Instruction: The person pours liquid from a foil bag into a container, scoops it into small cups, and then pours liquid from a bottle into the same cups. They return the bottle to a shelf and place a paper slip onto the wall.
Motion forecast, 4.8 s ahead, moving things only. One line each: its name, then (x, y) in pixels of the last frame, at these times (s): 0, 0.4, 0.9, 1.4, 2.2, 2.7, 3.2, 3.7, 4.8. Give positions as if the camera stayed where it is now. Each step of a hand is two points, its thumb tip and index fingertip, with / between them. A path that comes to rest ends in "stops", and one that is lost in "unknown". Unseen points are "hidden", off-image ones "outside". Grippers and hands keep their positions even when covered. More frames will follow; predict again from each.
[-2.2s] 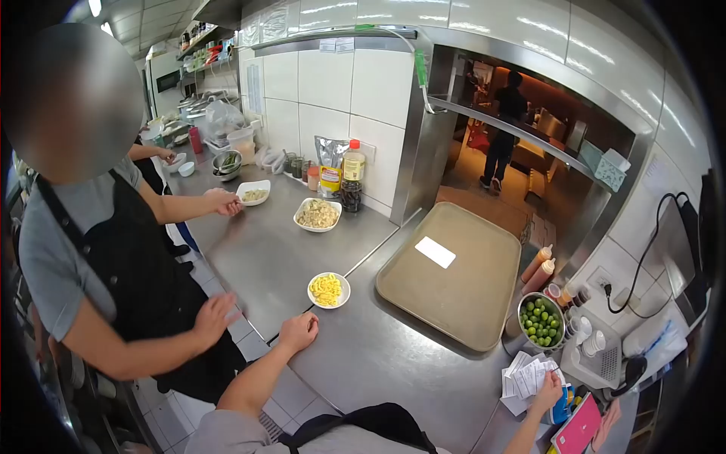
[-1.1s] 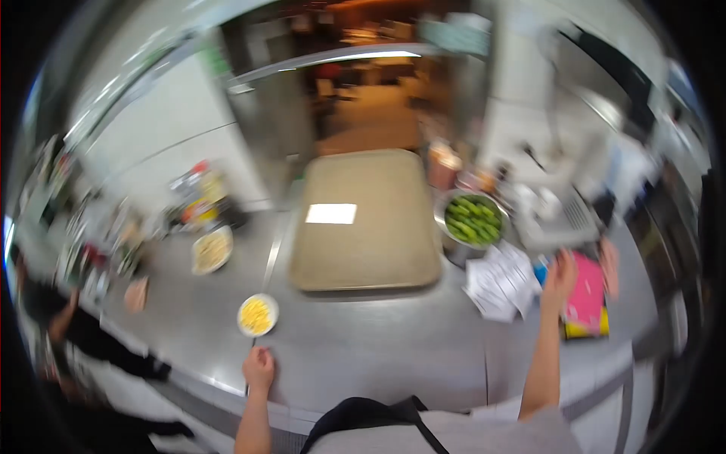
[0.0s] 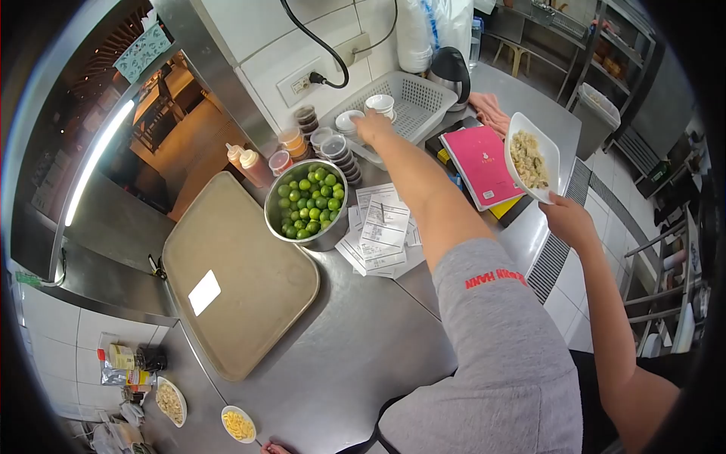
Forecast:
small white sauce cup: hidden (347, 122) (354, 198) (324, 451) (218, 452) outside stops
small white sauce cup: hidden hidden hidden (341, 446) (223, 443) (181, 443) stops
left hand: (272, 445)/(272, 446) (273, 446)/(268, 447) outside outside outside outside outside outside outside
right hand: (364, 123)/(360, 117) (359, 116)/(359, 117) (384, 214)/(383, 204) outside outside outside outside outside/(194, 453) (104, 373)/(109, 365)

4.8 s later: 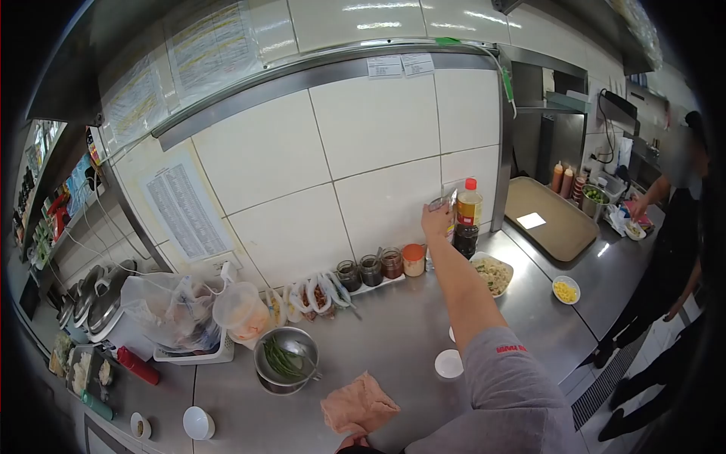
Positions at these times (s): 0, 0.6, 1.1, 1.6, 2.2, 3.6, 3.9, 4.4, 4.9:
silver foil bag: (444, 211) (443, 233) (466, 249) (517, 363) (542, 331) (518, 329) (520, 330) (511, 320) (538, 315)
left hand: (336, 436)/(333, 433) (337, 431)/(334, 429) (384, 421)/(381, 415) (532, 388)/(521, 354) (548, 350)/(531, 336) (500, 326)/(503, 320) (504, 326)/(507, 321) (509, 321)/(502, 314) (540, 323)/(526, 302)
right hand: (425, 206)/(448, 204) (452, 203)/(453, 207) (489, 206)/(486, 214) (559, 336)/(552, 333) (541, 374)/(543, 341) (531, 348)/(518, 309) (533, 348)/(523, 309) (529, 355)/(525, 311) (572, 283)/(560, 256)

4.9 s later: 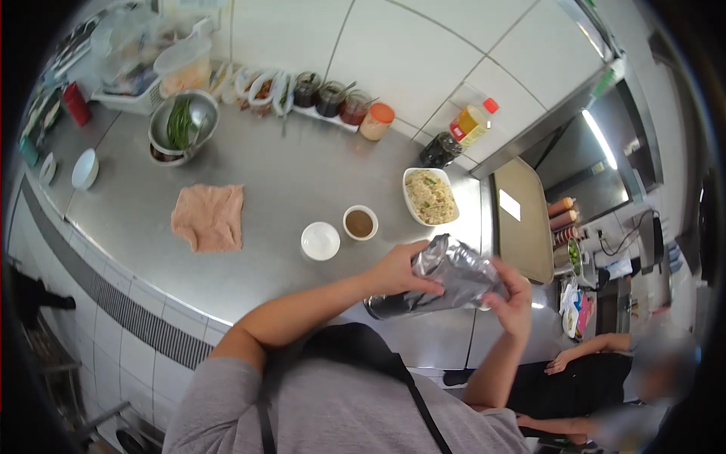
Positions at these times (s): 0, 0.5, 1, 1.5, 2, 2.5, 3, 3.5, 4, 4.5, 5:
silver foil bag: (442, 280) (468, 144) (432, 112) stops
translucent plastic sauce tub: hidden hidden hidden hidden hidden hidden hidden (429, 361) (430, 398) (490, 386) (433, 307)
round orange lid: hidden hidden hidden hidden hidden hidden hidden (425, 358) (423, 395) (484, 377) (450, 296)
left hand: (437, 289)/(444, 253) (280, 291)/(263, 247) (197, 295)/(172, 270) (276, 239)/(269, 205) (372, 337)/(393, 322) (430, 378)/(443, 372) (394, 392)/(403, 384) (419, 369)/(421, 348) (423, 408)/(442, 383) (483, 407)/(496, 361) (410, 318)/(484, 268)
right hand: (508, 286)/(520, 245) (521, 120)/(522, 127) (463, 100)/(464, 103) (478, 226)/(472, 235) (443, 437)/(450, 436) (431, 403)/(428, 403) (419, 342)/(415, 345) (445, 367)/(442, 362) (439, 410)/(436, 405) (509, 396)/(507, 383) (463, 329)/(464, 308)

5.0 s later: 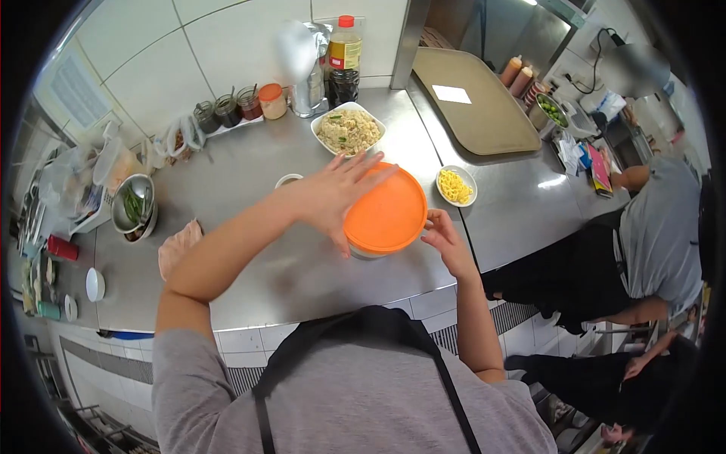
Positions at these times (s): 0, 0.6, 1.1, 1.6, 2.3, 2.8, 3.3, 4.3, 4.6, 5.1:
translucent plastic sauce tub: (380, 227) (387, 213) (390, 211) (389, 211) (311, 196) (296, 194) (284, 194) (274, 192) (276, 190) (278, 185)
round orange lid: (385, 208) (365, 156) (315, 252) (321, 267) stops
left hand: (345, 249)/(389, 160) (350, 191)/(357, 118) (272, 232)/(301, 233) (312, 245)/(304, 216) (333, 241)/(299, 192) (317, 232)/(302, 195) (310, 233)/(292, 197) (306, 232)/(286, 197) (302, 233)/(285, 197) (312, 234)/(275, 194)
right hand: (421, 234)/(421, 212) (373, 256)/(423, 201) (386, 260)/(417, 195) (388, 260)/(421, 187) (322, 241)/(327, 156) (308, 225)/(299, 154) (299, 225)/(283, 154) (292, 223)/(268, 150) unknown

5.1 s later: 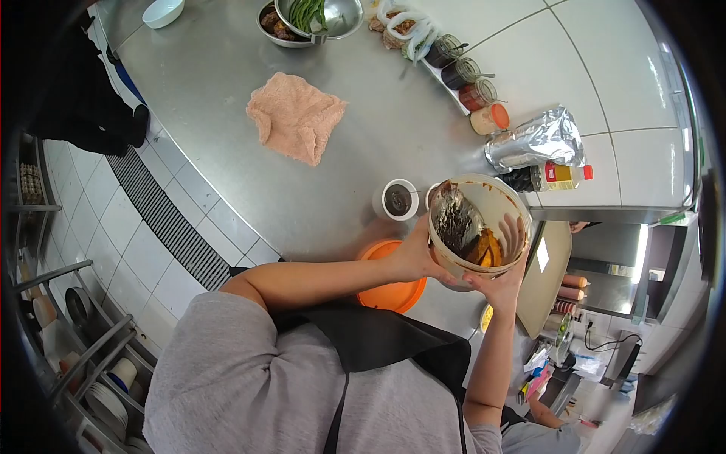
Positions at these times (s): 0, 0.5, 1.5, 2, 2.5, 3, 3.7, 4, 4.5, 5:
translucent plastic sauce tub: (478, 227) (477, 231) (489, 310) (481, 313) (486, 309) (487, 316) (469, 351) stops
small white dish of yellow food: (487, 318) (487, 318) (487, 318) (487, 318) (487, 318) (487, 318) (487, 318) (487, 318) (494, 317) (525, 216)
left hand: (453, 286)/(453, 212) (453, 282)/(446, 208) (447, 322)/(483, 272) (447, 321)/(485, 273) (448, 322)/(485, 275) (445, 328)/(482, 287) (394, 250)/(390, 234) (406, 245)/(399, 232) (399, 247)/(391, 239) (375, 260)/(372, 253)
right hand: (462, 276)/(516, 217) (462, 281)/(513, 222) (487, 343)/(506, 324) (508, 296)/(495, 284) (475, 340)/(488, 328) (493, 345)/(488, 336) (481, 371)/(488, 360) (481, 368)/(491, 356) (497, 337)/(495, 338) (513, 272)/(519, 268)

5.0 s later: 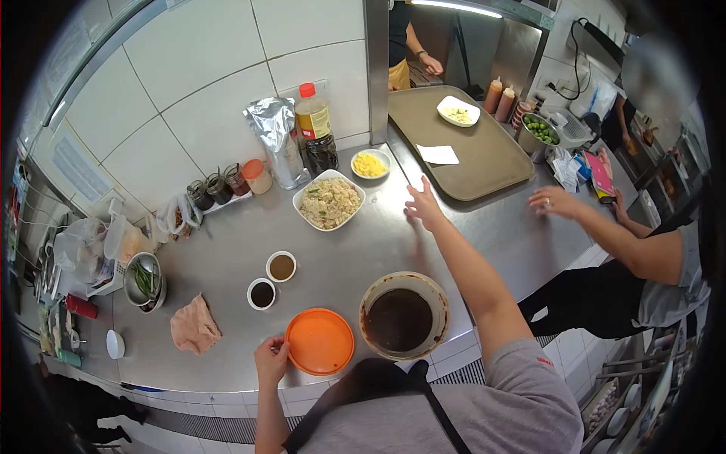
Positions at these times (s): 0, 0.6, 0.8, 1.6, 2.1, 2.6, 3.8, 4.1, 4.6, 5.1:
translucent plastic sauce tub: (403, 316) (403, 316) (403, 316) (412, 323) (499, 388) (468, 338) hidden hidden hidden hidden
round orange lid: (319, 342) (379, 304) (399, 310) (394, 308) (493, 386) (464, 335) hidden hidden hidden hidden
peach cleaning cloth: (194, 326) (194, 326) (194, 326) (194, 326) (194, 326) (194, 326) (194, 326) (194, 326) (188, 327) (213, 315)
left hand: (286, 343)/(284, 340) (372, 352)/(378, 343) (385, 364)/(397, 357) (390, 360)/(398, 320) (473, 403)/(497, 364) (465, 355)/(463, 329) (444, 362)/(443, 353) (423, 373)/(418, 360) (212, 333)/(194, 322) (190, 322)/(197, 315)
right hand: (406, 199)/(412, 184) (469, 280)/(476, 259) (443, 306)/(453, 268) (456, 300)/(454, 278) (537, 382)/(539, 367) (493, 326)/(493, 319) (523, 337)/(514, 332) (511, 293)/(518, 275) (326, 350)/(314, 342) (197, 345)/(189, 322)

